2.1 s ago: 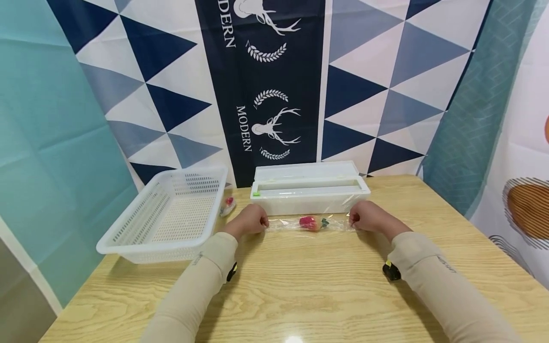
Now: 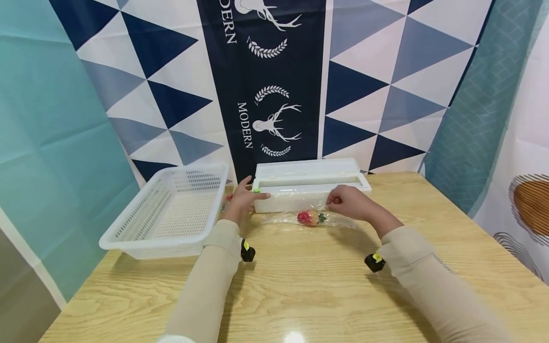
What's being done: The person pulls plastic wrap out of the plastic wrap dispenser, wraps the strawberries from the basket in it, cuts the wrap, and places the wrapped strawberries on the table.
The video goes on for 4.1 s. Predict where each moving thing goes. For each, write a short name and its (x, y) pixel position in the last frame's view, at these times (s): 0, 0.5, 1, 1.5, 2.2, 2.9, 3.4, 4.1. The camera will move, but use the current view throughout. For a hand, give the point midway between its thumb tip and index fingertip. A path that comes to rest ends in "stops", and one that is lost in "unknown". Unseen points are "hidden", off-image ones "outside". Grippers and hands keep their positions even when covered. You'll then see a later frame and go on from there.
green sliding cutter: (256, 190) (256, 190) (256, 192) hidden hidden hidden (271, 193) (273, 192)
right hand: (337, 207) (295, 187) (265, 187) (263, 195) (268, 194) (276, 190) (284, 189) (285, 189)

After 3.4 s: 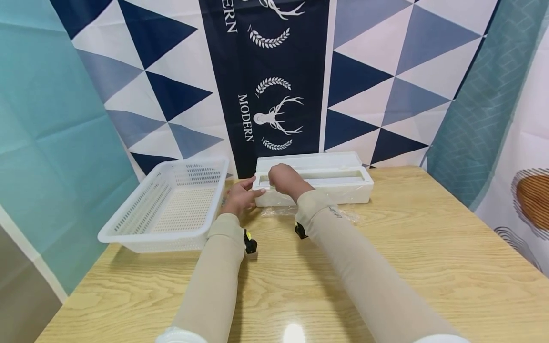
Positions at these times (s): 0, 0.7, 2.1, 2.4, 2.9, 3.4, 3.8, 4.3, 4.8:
green sliding cutter: (273, 188) (274, 187) (283, 187) (293, 186) (300, 186) (305, 186) (307, 185) (311, 186) (313, 186)
right hand: (285, 184) (287, 184) (296, 183) (307, 183) (313, 184) (317, 183) (319, 183) (321, 182) (323, 182)

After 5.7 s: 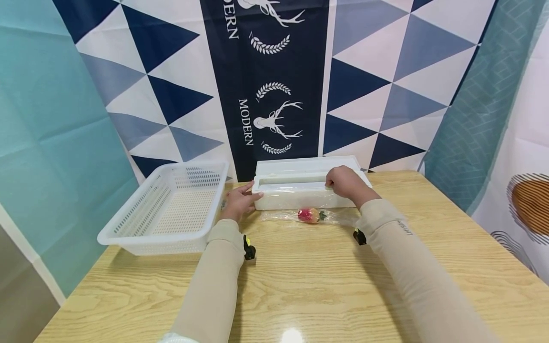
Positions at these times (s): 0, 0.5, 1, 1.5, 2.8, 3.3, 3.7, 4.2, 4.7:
right hand: (339, 184) (344, 184) (348, 184) (352, 185) (355, 185) (361, 185) (371, 185) (379, 185) (374, 187)

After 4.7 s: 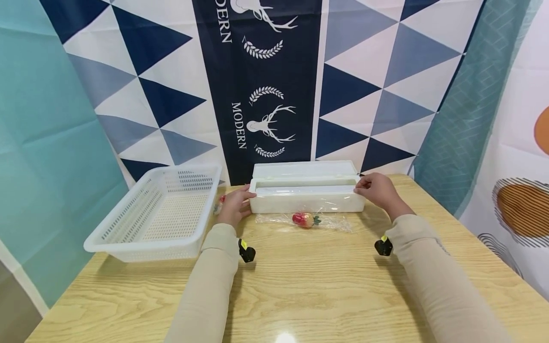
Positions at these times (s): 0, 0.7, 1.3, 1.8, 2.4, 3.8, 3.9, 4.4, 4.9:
red strawberry with green leaves: (304, 220) (304, 220) (309, 218) (309, 226) (310, 236) (303, 231) (303, 231) (303, 223) (304, 228)
clear plastic wrap sheet: (304, 219) (304, 219) (310, 218) (310, 226) (310, 236) (304, 231) (304, 230) (304, 223) (307, 228)
left hand: (262, 189) (258, 185) (310, 220) (314, 221) (313, 239) (306, 226) (307, 229) (308, 227) (311, 227)
right hand: (366, 190) (365, 183) (329, 218) (322, 216) (324, 234) (318, 224) (319, 225) (318, 225) (324, 219)

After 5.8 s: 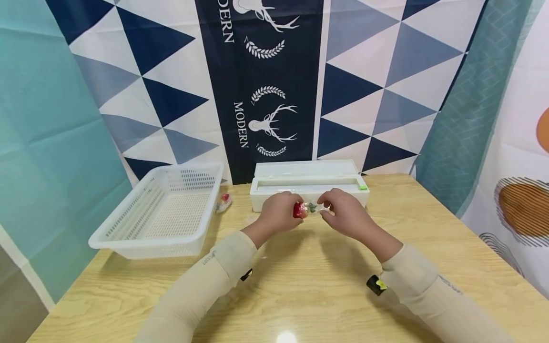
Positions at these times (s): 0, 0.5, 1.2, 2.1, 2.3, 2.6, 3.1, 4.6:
left hand: (311, 214) (314, 205) (316, 208) (322, 206) (322, 206) (322, 205) (314, 209) (308, 199)
right hand: (330, 209) (333, 202) (329, 205) (324, 206) stops

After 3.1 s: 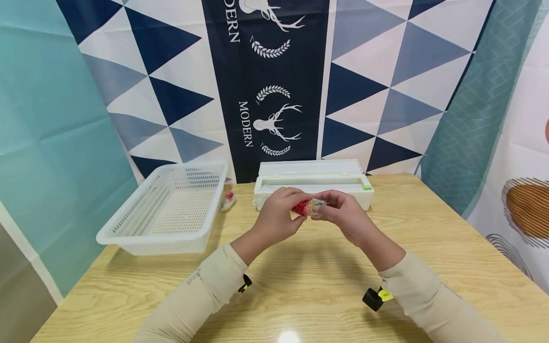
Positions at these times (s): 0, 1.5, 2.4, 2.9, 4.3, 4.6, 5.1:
red strawberry with green leaves: (307, 207) (305, 202) (300, 208) (296, 203) (298, 205) (297, 208) (294, 210)
clear plastic wrap sheet: (311, 207) (306, 200) (305, 206) (302, 203) (302, 205) (301, 208) (299, 209)
left hand: (318, 207) (312, 198) (309, 208) (304, 202) (307, 205) (311, 209) (309, 211)

